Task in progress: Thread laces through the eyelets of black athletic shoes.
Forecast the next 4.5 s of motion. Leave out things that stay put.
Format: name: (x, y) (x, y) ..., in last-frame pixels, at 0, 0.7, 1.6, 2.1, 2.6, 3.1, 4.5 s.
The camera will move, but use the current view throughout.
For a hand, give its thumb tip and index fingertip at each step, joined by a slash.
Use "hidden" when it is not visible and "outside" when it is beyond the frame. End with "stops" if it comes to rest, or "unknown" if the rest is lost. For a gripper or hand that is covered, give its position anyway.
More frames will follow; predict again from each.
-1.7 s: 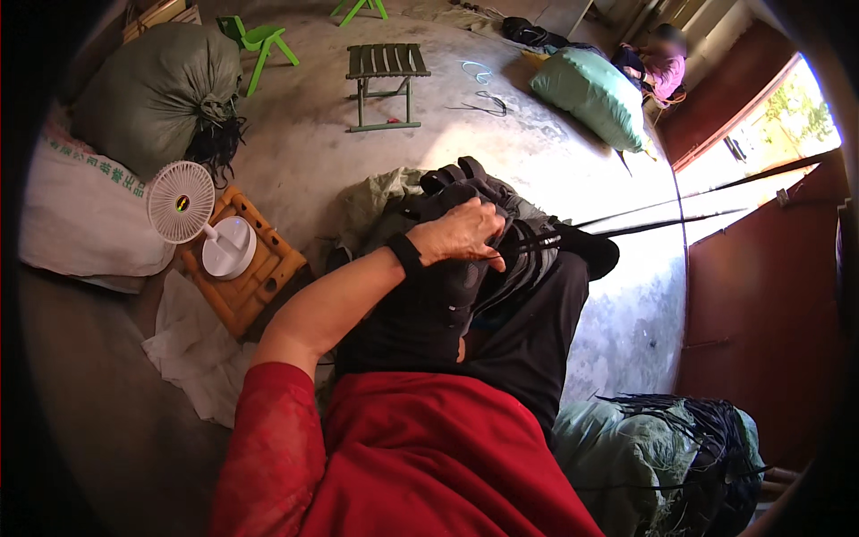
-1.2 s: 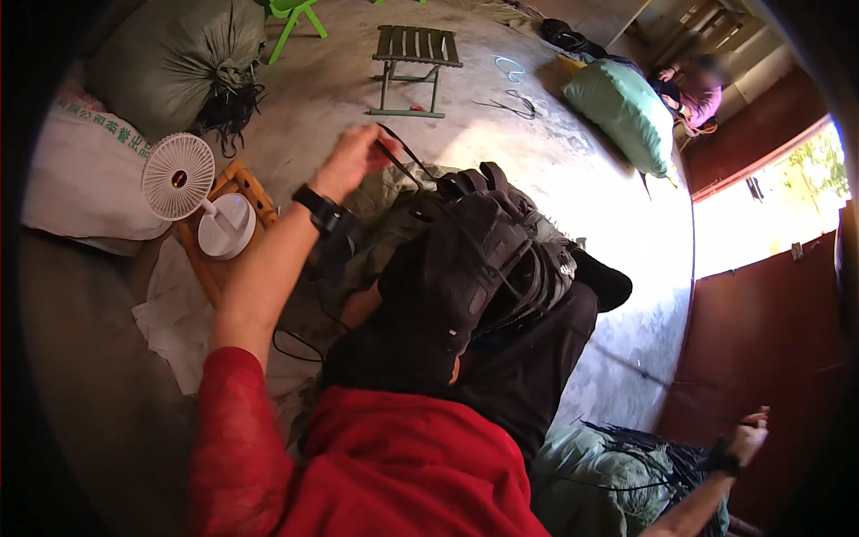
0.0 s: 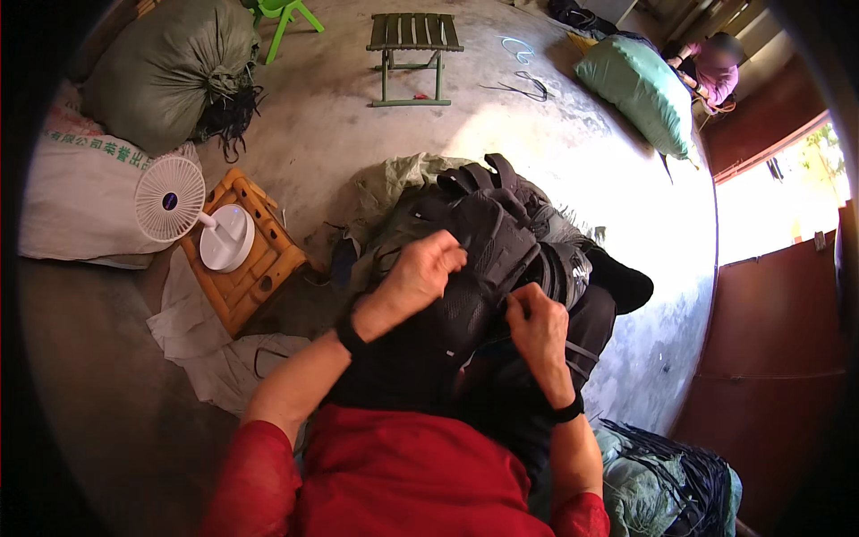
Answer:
black shoe upper: (481, 262) (483, 272) (477, 292) (476, 295) (482, 290) (490, 294) (490, 252)
black shoelace: (486, 285) (484, 282) (512, 318) (510, 291) (537, 323) (603, 327) (551, 247)
left hand: (460, 251)/(457, 259) (459, 259)/(461, 251) (474, 275)/(470, 270) (476, 278)/(473, 270) (493, 287)/(478, 279) (476, 275)/(467, 274) (498, 303)/(535, 274)
right hand: (510, 300)/(515, 302) (510, 297)/(516, 298) (521, 293)/(525, 271) (502, 307)/(512, 301) (588, 259)/(588, 251) (728, 363)/(721, 359) (584, 224)/(577, 236)

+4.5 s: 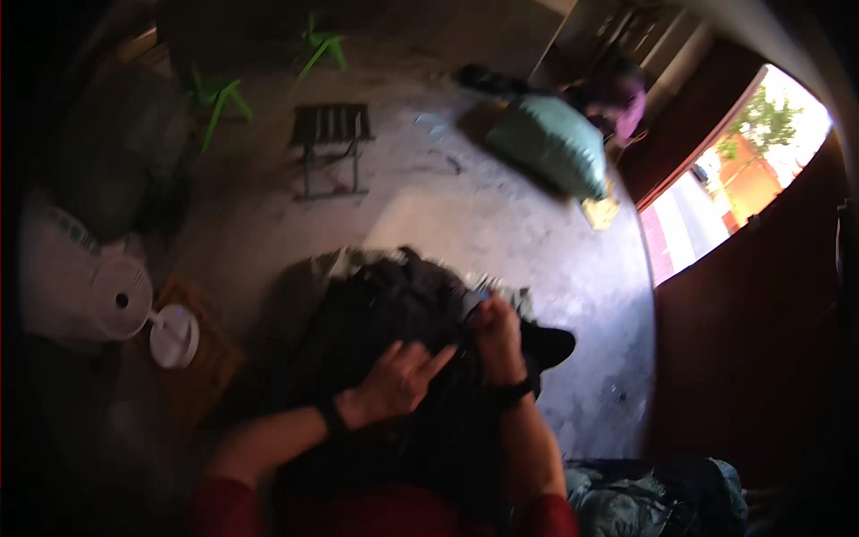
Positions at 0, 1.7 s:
black shoe upper: (409, 336) (380, 371)
black shoelace: (464, 322) (421, 349)
left hand: (421, 381)/(449, 350) (438, 324)/(429, 338)
right hand: (492, 296)/(487, 308) (423, 367)/(418, 360)

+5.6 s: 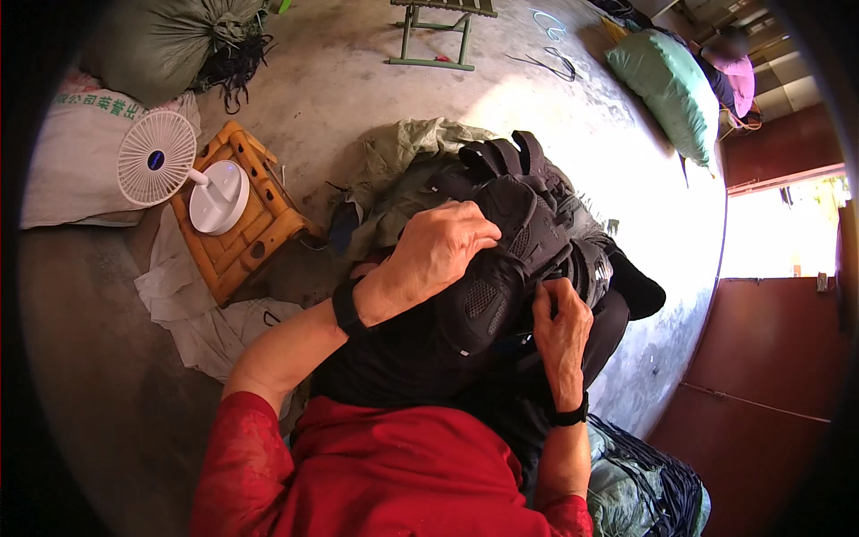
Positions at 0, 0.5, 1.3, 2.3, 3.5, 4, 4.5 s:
black shoe upper: (499, 262) (503, 262) (519, 263) (486, 288) (477, 305) (494, 274) (487, 282)
black shoelace: (515, 263) (520, 265) (528, 276) (552, 299) (605, 297) (562, 280) (541, 270)
left hand: (490, 245)/(495, 233) (483, 244)/(484, 242) (482, 265)/(481, 262) (503, 278)/(519, 265) (501, 263)/(539, 249) (499, 205)/(481, 222) (525, 273)/(527, 244)
right hand: (543, 289)/(547, 290) (542, 288)/(547, 291) (537, 289)/(542, 292) (548, 253)/(539, 254) (763, 387)/(764, 372) (592, 310)/(583, 305) (572, 258)/(554, 255)

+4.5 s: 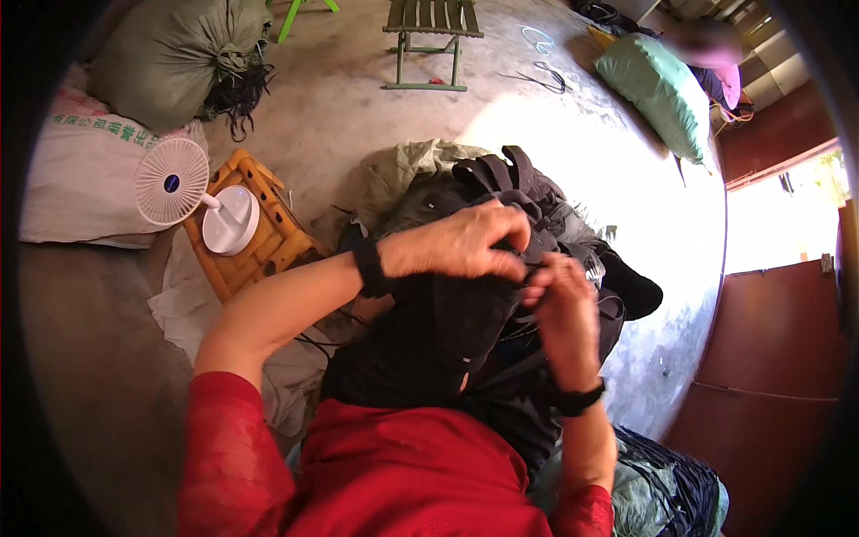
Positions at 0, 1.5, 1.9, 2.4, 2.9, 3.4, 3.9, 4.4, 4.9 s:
black shoe upper: (481, 285) (491, 274) (491, 274) (493, 272) (493, 275) (490, 268) (495, 282) (490, 274) (484, 279)
black shoelace: (532, 271) (516, 245) (420, 214) (504, 256) (512, 265) (516, 271) (526, 278) (553, 316) (552, 296)
left hand: (516, 275)/(517, 248) (406, 71)/(423, 66) (185, 83)/(195, 72) (448, 196)/(454, 197) (489, 262)/(485, 249) (484, 239)/(482, 236) (493, 256)/(491, 257) (493, 257)/(488, 249) (508, 270)/(517, 256)
right hand: (561, 259)/(544, 257) (740, 410)/(740, 403) (567, 300)/(561, 295) (540, 292)/(535, 297) (539, 286)/(543, 286) (535, 288)/(546, 299) (536, 287)/(545, 296) (544, 295)/(547, 274) (561, 244)/(553, 248)

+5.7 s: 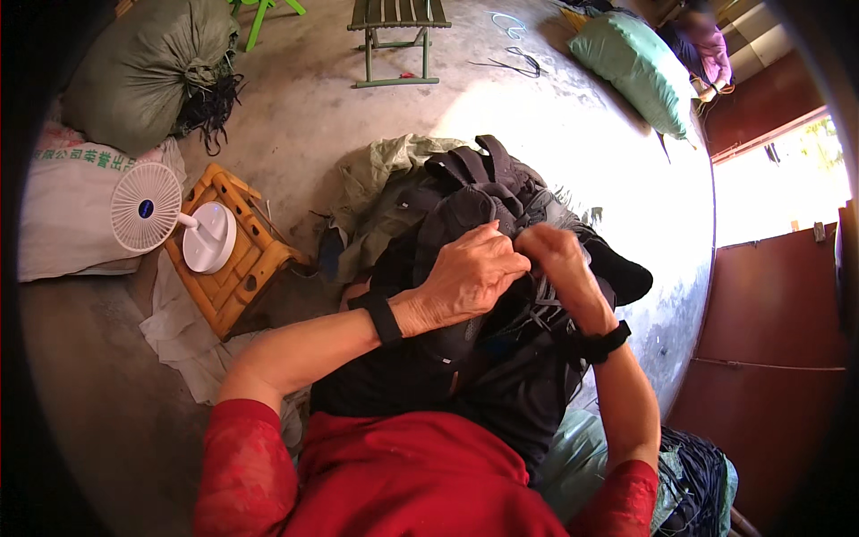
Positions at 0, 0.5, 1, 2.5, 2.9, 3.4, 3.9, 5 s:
black shoe upper: (454, 268) (463, 273) (470, 274) (458, 275) (450, 274) (451, 279) (469, 278) (476, 273)
black shoelace: (534, 295) (653, 295) (550, 273) (504, 268) (488, 254) (508, 247) (636, 277) (523, 257)
left hand: (515, 272)/(521, 269) (507, 281)/(544, 255) (504, 279)/(530, 239) (463, 248)/(461, 237) (481, 249)/(474, 242) (504, 249)/(497, 237) (481, 253)/(475, 247) (445, 89)/(466, 77)
right hand: (525, 239)/(522, 244) (823, 326)/(824, 315) (583, 281)/(575, 278) (497, 293)/(492, 292) (489, 285)/(482, 265) (531, 244)/(515, 246) (743, 302)/(735, 295) (680, 305)/(683, 282)

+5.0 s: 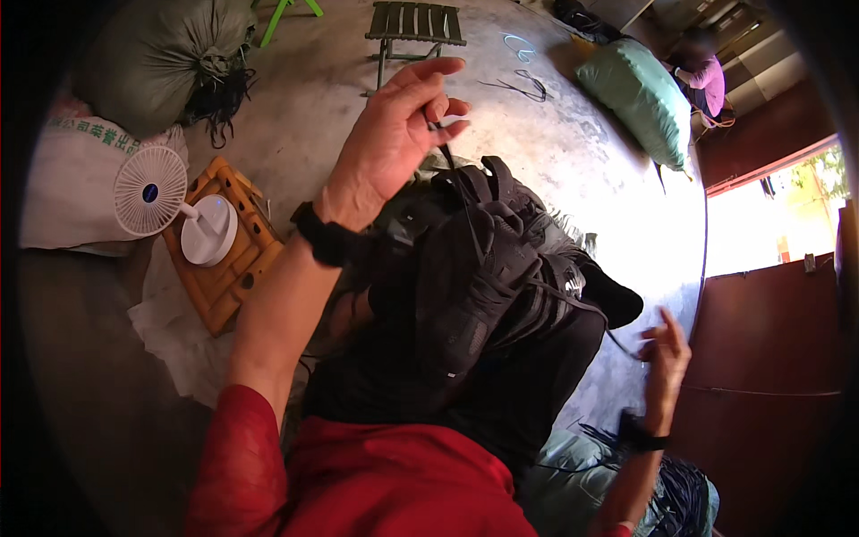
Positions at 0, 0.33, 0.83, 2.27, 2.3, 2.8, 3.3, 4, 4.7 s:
black shoe upper: (472, 289) (468, 288) (469, 282) (457, 315) (460, 312) (463, 284) (465, 284) (466, 289) (477, 292)
black shoelace: (517, 275) (501, 287) (543, 290) (587, 208) (582, 227) (425, 244) (378, 155) (330, 159) (482, 265)
left hand: (456, 111)/(476, 101) (503, 237)/(504, 223) (512, 239)/(508, 231) (492, 276)/(504, 254) (497, 274)/(504, 252) (441, 186)/(453, 200) (298, 29)/(301, 34) (242, 3)/(260, 11) (481, 262)/(485, 259)
right hand: (665, 326)/(668, 304) (516, 300)/(515, 295) (506, 289)/(511, 289) (735, 186)/(707, 183) (758, 193)/(731, 174) (523, 266)/(527, 241) (515, 263)/(520, 237) stops

